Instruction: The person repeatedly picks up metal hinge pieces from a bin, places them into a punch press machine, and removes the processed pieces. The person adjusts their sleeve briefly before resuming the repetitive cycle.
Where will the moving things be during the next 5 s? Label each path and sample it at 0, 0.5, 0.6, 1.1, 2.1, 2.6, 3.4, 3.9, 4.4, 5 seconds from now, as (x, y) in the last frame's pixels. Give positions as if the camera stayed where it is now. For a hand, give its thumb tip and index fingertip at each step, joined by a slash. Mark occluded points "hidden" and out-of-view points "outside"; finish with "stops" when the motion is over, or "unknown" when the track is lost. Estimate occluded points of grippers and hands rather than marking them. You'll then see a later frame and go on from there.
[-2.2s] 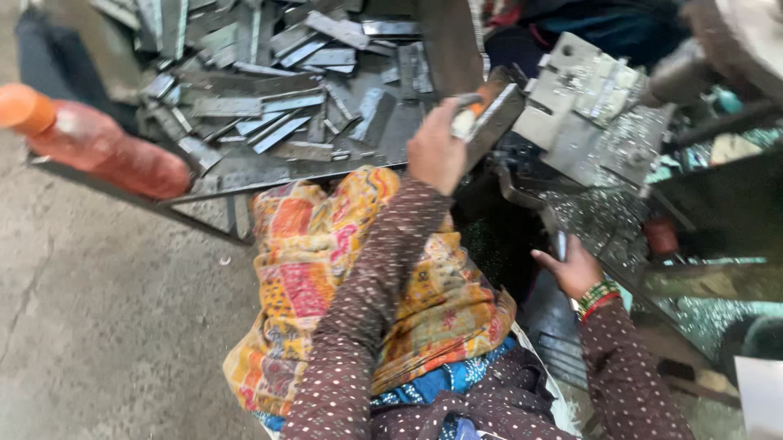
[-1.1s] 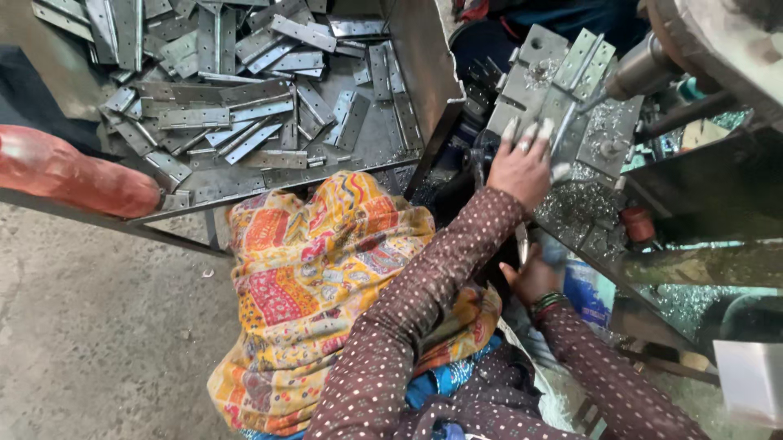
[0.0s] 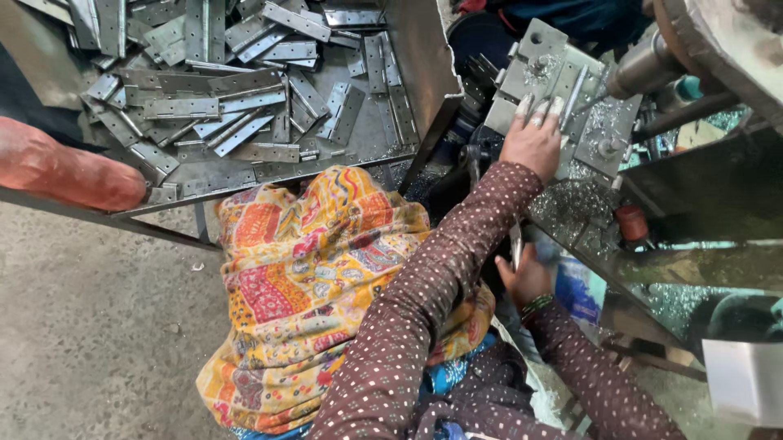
steel hinge with holes: (573, 97) (573, 75) (581, 70) (557, 117) (541, 140) (559, 121) (565, 113) (573, 90) (578, 75) (561, 84)
metal machine lever handle: (516, 242) (536, 226) (515, 237) (534, 226) (531, 229) (520, 231) (515, 249) (523, 235) (539, 224) (529, 235)
left hand: (555, 139)/(553, 131) (554, 122)/(550, 115) (555, 116)/(551, 112) (540, 165)/(536, 148) (553, 173)/(511, 141) (541, 152)/(540, 134) (548, 148)/(546, 131) (554, 138)/(551, 136) (558, 129)/(554, 125) (475, 138)/(481, 119)
right hand: (499, 256)/(527, 242) (510, 247)/(542, 235) (497, 255)/(528, 237) (516, 240)/(540, 235) (508, 243)/(538, 235) (500, 252)/(531, 243) (493, 265)/(519, 248) (501, 251)/(536, 235) (518, 249)/(549, 240) (504, 241)/(536, 232)

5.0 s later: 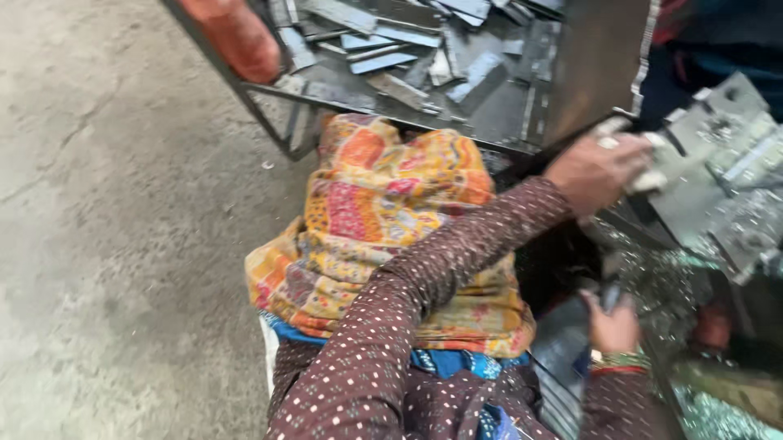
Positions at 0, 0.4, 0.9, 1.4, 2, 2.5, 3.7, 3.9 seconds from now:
steel hinge with holes: (749, 159) (749, 159) (749, 159) (749, 159) (749, 159) (762, 150) hidden hidden
steel hinge with holes: (398, 90) (412, 108) (415, 104) (616, 108) (717, 191) (735, 201) (760, 208) (760, 208)
metal machine lever handle: (611, 295) (629, 304) (629, 301) (617, 289) (616, 289) (625, 286) (601, 297) (623, 289)
left hand: (627, 176)/(644, 160) (409, 108)/(413, 96) (404, 98)/(413, 90) (551, 118)/(587, 106) (643, 223)/(668, 161) (662, 228)/(671, 206) (560, 210)/(564, 203) (505, 152)/(504, 144)
right hand: (582, 288)/(617, 295) (601, 298)/(618, 312) (601, 296)/(623, 306) (584, 289)/(614, 302) (578, 289)/(611, 293) (591, 288)/(626, 292) (565, 295)/(605, 299) (589, 292)/(630, 298)

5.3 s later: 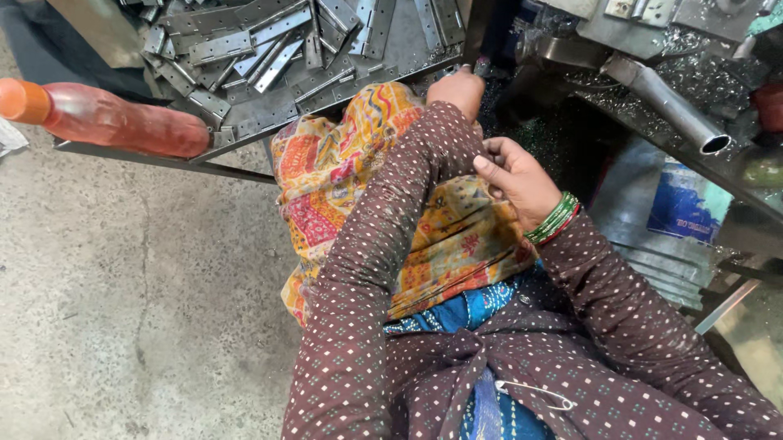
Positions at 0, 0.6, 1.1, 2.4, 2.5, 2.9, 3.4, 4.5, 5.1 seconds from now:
left hand: (464, 93)/(469, 88) (522, 96)/(528, 57) (513, 106)/(517, 75) (516, 121)/(518, 90) (510, 120)/(519, 90) stops
right hand: (480, 161)/(478, 155) (459, 233)/(461, 218) (478, 212)/(488, 198) (479, 206)/(470, 207) (504, 198)/(505, 197) (502, 203)/(509, 198) (459, 213)/(453, 202) (468, 207)/(473, 200) (461, 205)/(469, 200)

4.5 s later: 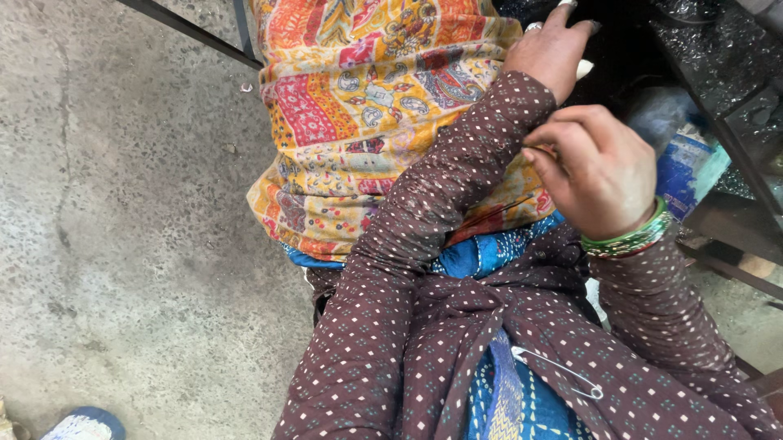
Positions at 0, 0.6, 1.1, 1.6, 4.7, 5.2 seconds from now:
left hand: (567, 55)/(592, 22) (568, 53)/(591, 21) (562, 46)/(570, 6) (591, 38)/outside unknown
right hand: (528, 150)/(540, 142) (519, 146)/(533, 142) (669, 144)/(694, 151) (549, 135)/(591, 104) (474, 185)/(465, 185) (504, 145)/(558, 87)

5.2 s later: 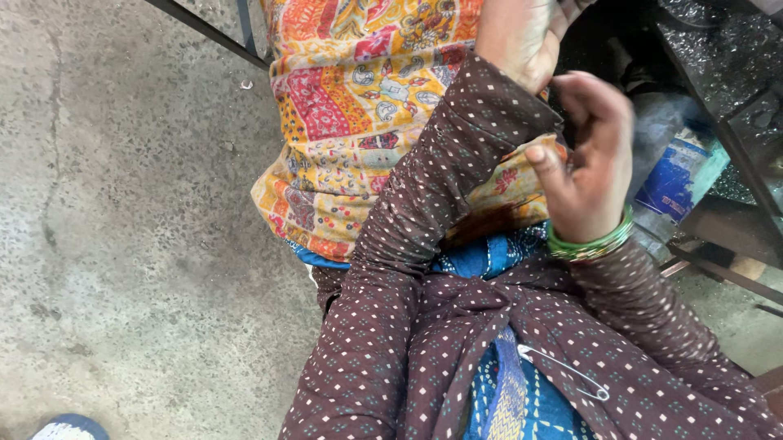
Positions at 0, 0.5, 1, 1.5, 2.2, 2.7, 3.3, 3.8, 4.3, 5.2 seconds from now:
right hand: (527, 150)/(584, 94) (503, 176)/(498, 176) (488, 205)/(470, 201) (488, 194)/(478, 189) (474, 163)/(486, 149) (608, 105)/(622, 104) (558, 131)/(569, 132) (428, 160)/(439, 155) (429, 160)/(439, 159) (727, 86)/(761, 102)

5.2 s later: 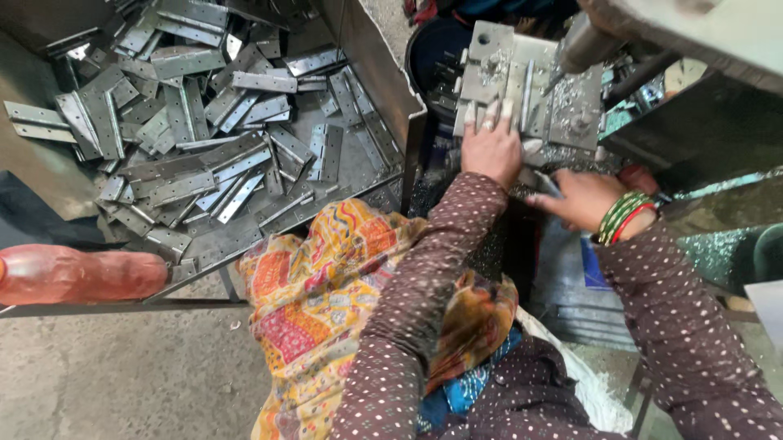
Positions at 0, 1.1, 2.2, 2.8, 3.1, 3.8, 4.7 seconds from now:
steel hinge with holes: (527, 98) (532, 62) (555, 121) (526, 136) (526, 121) (526, 102) (522, 100)
metal machine lever handle: (548, 187) (525, 220) (555, 237) (555, 237) (536, 222) (518, 231) (518, 236)
left hand: (515, 150)/(511, 141) (516, 105)/(513, 107) (562, 146)/(563, 130) (529, 159)/(513, 141) (521, 152)/(515, 134) (518, 127)/(511, 121) (511, 145)/(509, 135)
right hand: (531, 201)/(563, 198) (512, 251)/(542, 226) (576, 208)/(602, 192) (565, 207)/(589, 189) (531, 228)/(561, 202) (508, 247)/(535, 231) (506, 259)/(534, 242)

